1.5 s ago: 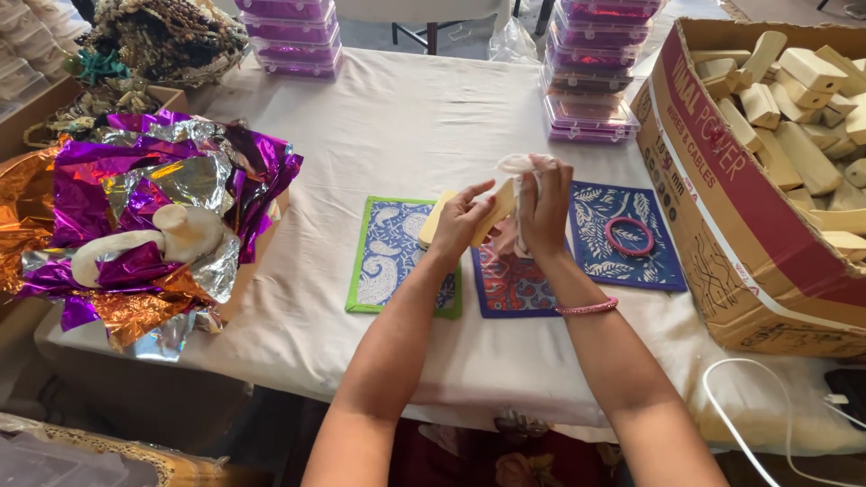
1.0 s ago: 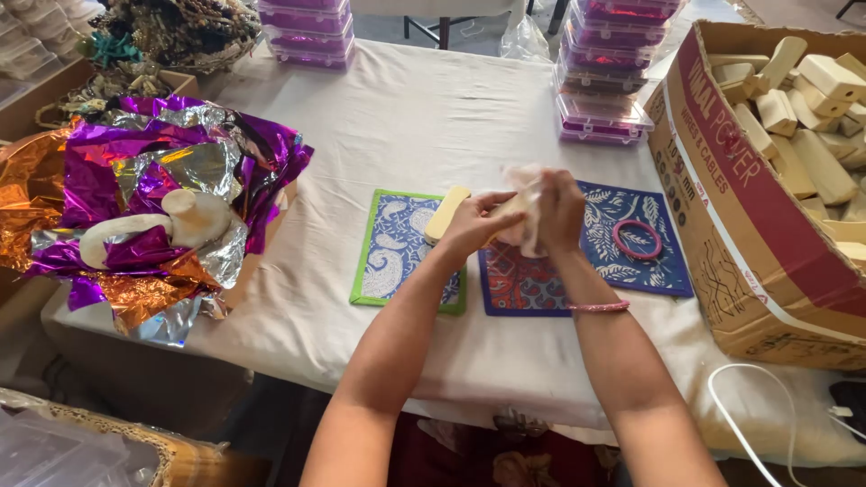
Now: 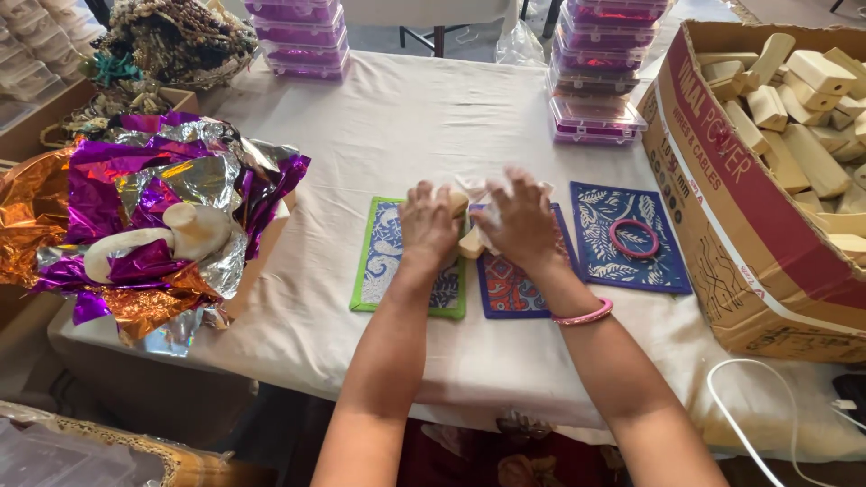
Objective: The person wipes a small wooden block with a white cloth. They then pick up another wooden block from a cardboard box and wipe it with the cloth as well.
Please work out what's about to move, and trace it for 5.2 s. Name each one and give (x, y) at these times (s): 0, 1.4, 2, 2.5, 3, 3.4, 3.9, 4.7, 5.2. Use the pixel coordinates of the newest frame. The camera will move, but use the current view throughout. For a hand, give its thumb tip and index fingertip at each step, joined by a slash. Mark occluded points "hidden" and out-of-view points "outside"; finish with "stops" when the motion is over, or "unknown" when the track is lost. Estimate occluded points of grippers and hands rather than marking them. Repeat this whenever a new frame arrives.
white cloth: (498, 203) (538, 191) (497, 196) (482, 202) (484, 209) (455, 212) (461, 202) (507, 227) (485, 209)
small wooden block: (475, 241) hidden hidden hidden hidden hidden hidden (496, 214) (443, 169)
small wooden block: (453, 204) (504, 228) (475, 225) (473, 232) (468, 250) (470, 176) (444, 168) (403, 210) (403, 210)
left hand: (464, 216)/(448, 191) (510, 217)/(519, 197) (479, 189)/(489, 177) (485, 204)/(493, 186) (481, 191)/(492, 188) (459, 184)/(464, 172) (444, 177)/(451, 168) (488, 221)/(472, 198) (444, 178)/(438, 168)
right hand: (483, 204)/(501, 178) (554, 179)/(547, 173) (516, 195)/(518, 164) (501, 197)/(502, 163) (483, 209)/(495, 165) (467, 227)/(452, 191) (465, 232)/(455, 197) (504, 207)/(506, 190) (490, 219)/(493, 194)

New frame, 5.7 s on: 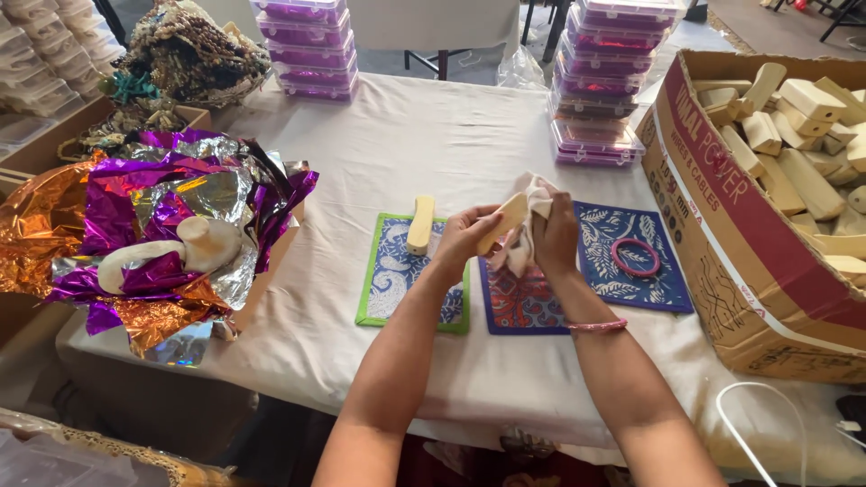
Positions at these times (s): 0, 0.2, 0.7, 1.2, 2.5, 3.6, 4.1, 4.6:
white cloth: (529, 223) (496, 225) (513, 215) (512, 233) (473, 253) (538, 233) (525, 242) (509, 211)
small wooden block: (501, 225) (485, 208) (480, 219) (482, 213) hidden (484, 223) (497, 238) (485, 253)
left hand: (495, 214)/(501, 208) (479, 209)/(486, 200) (477, 207)/(480, 198) (482, 206)/(487, 203) (493, 245)/(493, 218) (479, 212)/(493, 206) (503, 222)/(508, 210) (498, 222)/(510, 220)
right hand: (532, 206)/(539, 184) (502, 229)/(502, 194) (514, 222)/(525, 187) (529, 202)/(533, 187) (484, 237)/(479, 209) (551, 200)/(572, 191) (528, 202)/(538, 188) (503, 218)/(511, 201)

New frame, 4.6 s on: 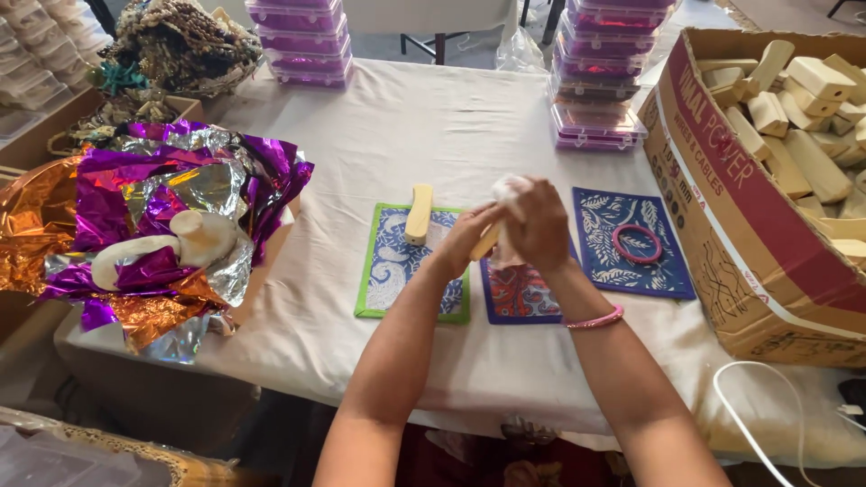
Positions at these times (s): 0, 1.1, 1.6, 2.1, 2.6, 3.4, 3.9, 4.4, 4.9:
white cloth: (509, 196) (479, 210) (492, 229) (496, 196) (464, 221) (506, 207) (477, 220) (474, 227) (503, 225)
small wooden block: (486, 239) hidden (494, 260) stops
small wooden block: (418, 214) (418, 214) (424, 196) (475, 232) (483, 181) (482, 230) (482, 223) (481, 215) (481, 208)
left hand: (498, 207)/(510, 205) (476, 200)/(489, 197) (437, 206)/(423, 186) (482, 198)/(494, 189) (467, 196)/(480, 181) (488, 203)/(501, 205) (479, 198)/(496, 204) (479, 196)/(489, 186) (476, 195)/(487, 192)
right hand: (503, 203)/(511, 186) (471, 224)/(478, 190) (479, 225)/(491, 204) (484, 212)/(494, 181) (461, 244)/(463, 202) (497, 207)/(507, 178) (471, 226)/(481, 190) (479, 229)/(484, 194) (504, 205)/(515, 180)

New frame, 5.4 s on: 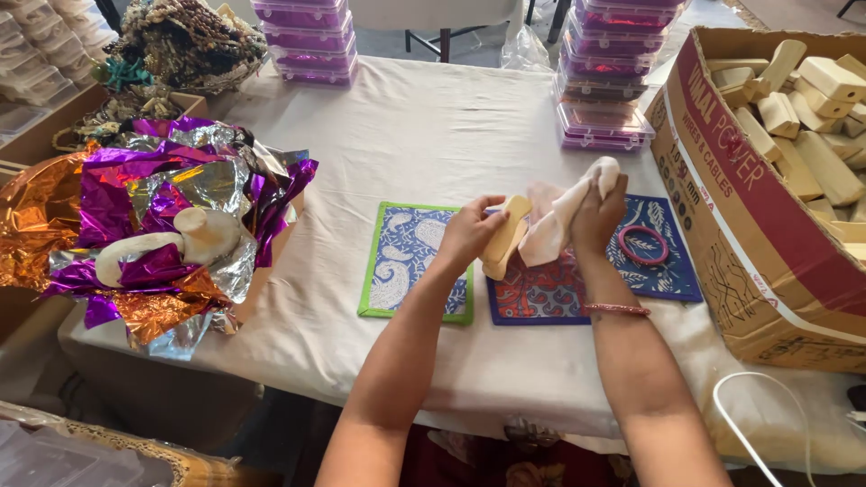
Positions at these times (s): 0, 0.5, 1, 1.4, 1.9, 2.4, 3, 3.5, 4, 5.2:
white cloth: (555, 221) (549, 218) (554, 219) (549, 220) (546, 221) (548, 220) (533, 222) (466, 221) (513, 251) (506, 196)
small wooden block: (497, 264) (497, 264) (497, 264) (497, 264) (497, 264) (507, 253) (517, 242) (482, 172) (524, 192) (501, 170)
small wooden block: (505, 227) (498, 214) (506, 217) (507, 217) (499, 197) (519, 229) (515, 208) (460, 177) (499, 192) (481, 170)
left hand: (504, 213)/(503, 205) (506, 227)/(487, 192) (508, 247)/(535, 244) (521, 250)/(529, 251) (499, 212)/(494, 209) (525, 254)/(510, 209) (517, 226)/(516, 192) (468, 193)/(463, 171) (509, 210)/(496, 177) (506, 209)/(519, 200)
right hand: (588, 176)/(591, 175) (558, 180)/(568, 171) (576, 185)/(587, 176) (561, 184)/(574, 174) (557, 187)/(571, 173) (556, 189)/(569, 172) (525, 191)/(537, 174) (472, 221)/(477, 189) (529, 197)/(516, 192) (457, 241)/(453, 202)

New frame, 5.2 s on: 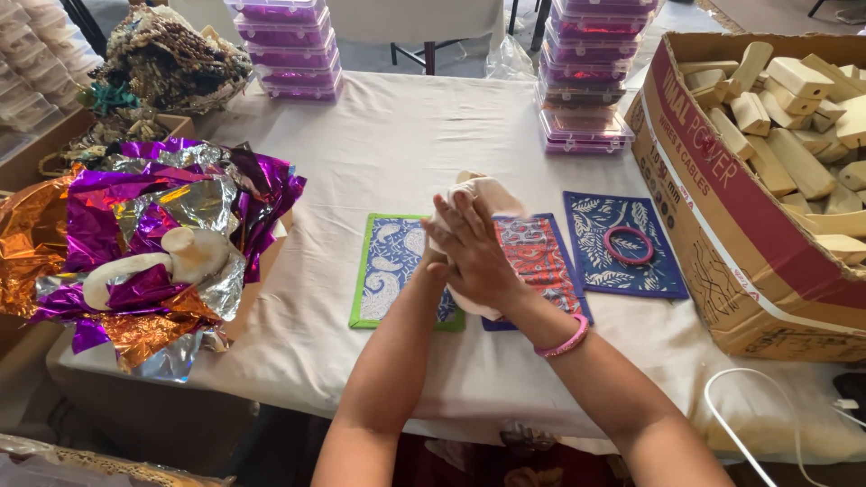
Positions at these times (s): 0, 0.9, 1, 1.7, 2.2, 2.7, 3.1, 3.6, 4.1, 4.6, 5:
white cloth: (487, 203) (505, 251) (516, 255) (498, 270) (497, 272) (500, 266) (504, 264) (496, 269) (499, 279) (520, 247) (499, 273)
small wooden block: (474, 179) (483, 217) (490, 235) (468, 237) (479, 236) (485, 237) (491, 237) (482, 236) (494, 228) (506, 220) (486, 240)
small wooden block: (464, 179) (480, 203) (492, 220) (471, 226) (482, 225) (489, 224) (492, 223) (484, 222) (494, 217) (503, 212) (486, 231)
left hand: (490, 216)/(503, 207) (480, 221)/(463, 192) (495, 247)/(481, 214) (486, 248)/(455, 183) (492, 250)/(457, 181) (493, 250)/(459, 180) (494, 252)/(462, 183) (494, 249)/(463, 182) (497, 247)/(487, 184) (503, 227)/(492, 208) (488, 214)/(503, 214)
right hand: (441, 249)/(436, 211) (503, 220)/(506, 193) (519, 217)/(514, 202) (492, 217)/(490, 207) (493, 213)/(495, 214) (497, 205)/(507, 213) (504, 211)/(506, 208) (492, 208)/(496, 206) (492, 212)/(496, 208) (546, 186)/(539, 193) (490, 209)/(494, 172)

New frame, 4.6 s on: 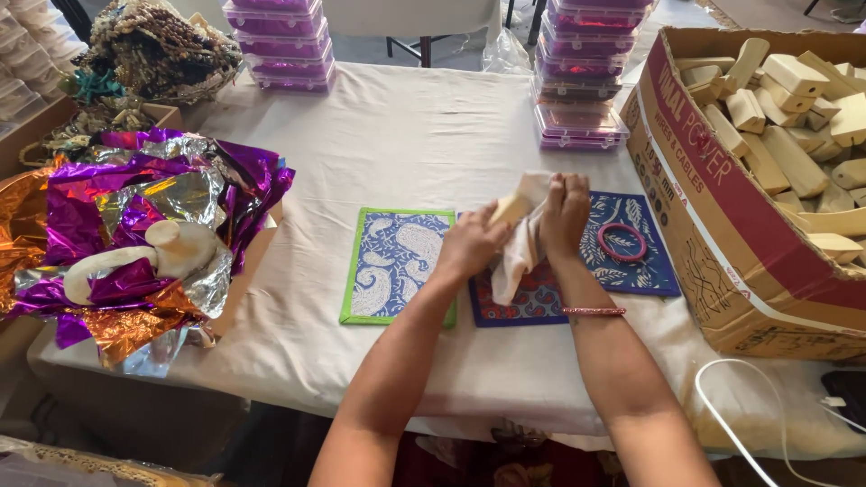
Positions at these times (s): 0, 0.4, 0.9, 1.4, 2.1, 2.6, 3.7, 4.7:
white cloth: (521, 243) (501, 270) (446, 224) (503, 248) (489, 216) (525, 214) (520, 271) (494, 217)
small wooden block: (511, 216) (492, 236) (431, 180) (493, 230) (486, 233) (511, 224) (498, 240) hidden
small wooden block: (505, 208) (487, 227) (417, 180) (484, 224) (481, 229) (505, 214) (496, 223) hidden
left hand: (505, 224)/(494, 204) (489, 210)/(505, 210) (417, 190)/(437, 181) (486, 206)/(494, 198) (483, 203)/(496, 199) (513, 225)/(505, 207) (498, 254)/(492, 190) (495, 208)/(506, 201)
right hand: (549, 183)/(541, 189) (492, 205)/(497, 167) (454, 243)/(444, 227) (504, 200)/(515, 175) (507, 194)/(530, 170) (545, 177)/(563, 157) (504, 208)/(509, 210) (491, 196)/(498, 175)

